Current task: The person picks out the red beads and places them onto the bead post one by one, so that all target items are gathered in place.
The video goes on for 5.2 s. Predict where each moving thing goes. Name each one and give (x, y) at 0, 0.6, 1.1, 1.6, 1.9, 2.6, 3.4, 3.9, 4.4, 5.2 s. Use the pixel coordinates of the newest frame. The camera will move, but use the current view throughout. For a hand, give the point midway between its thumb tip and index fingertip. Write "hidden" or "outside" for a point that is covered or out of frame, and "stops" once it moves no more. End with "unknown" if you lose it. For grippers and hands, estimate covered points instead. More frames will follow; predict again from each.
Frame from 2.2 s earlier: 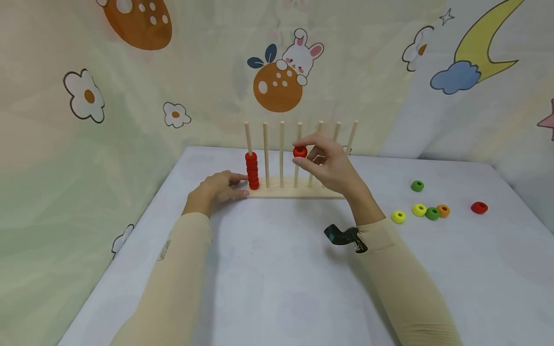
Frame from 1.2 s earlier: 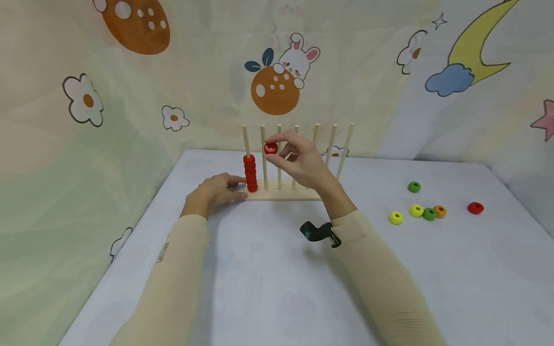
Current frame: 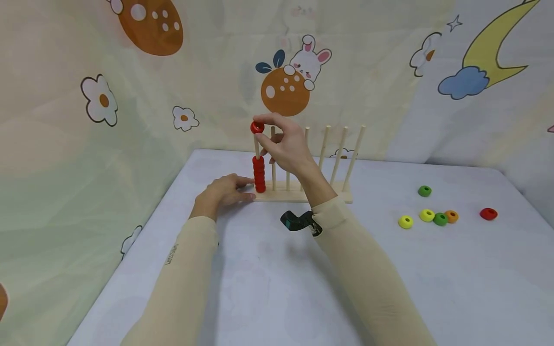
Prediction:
red wooden bead: (257, 127) (258, 153) stops
right hand: (256, 127) (253, 138) (264, 172) (281, 184) (297, 191) (349, 190) (411, 185) (445, 184) (464, 196) (484, 209)

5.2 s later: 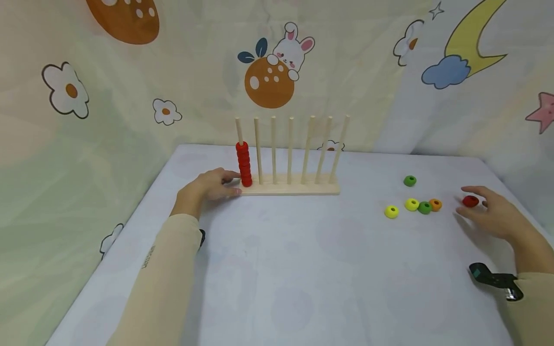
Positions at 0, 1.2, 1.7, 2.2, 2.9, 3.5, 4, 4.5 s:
red wooden bead: (470, 201) (455, 205) (449, 185) (424, 169) (385, 157) (360, 153) (344, 153) (325, 150)
right hand: (466, 198) (459, 205) (447, 178) (422, 166) (387, 156) (363, 152) (345, 152) (327, 151)

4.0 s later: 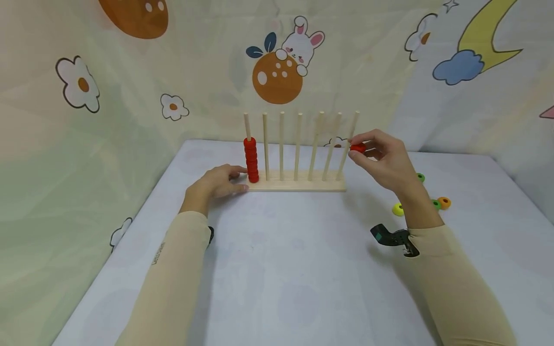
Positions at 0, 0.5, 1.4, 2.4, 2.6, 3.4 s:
red wooden bead: (357, 148) (339, 146) (296, 141) (269, 130) (260, 127) hidden
right hand: (355, 149) (337, 148) (295, 142) (269, 132) (260, 129) unknown

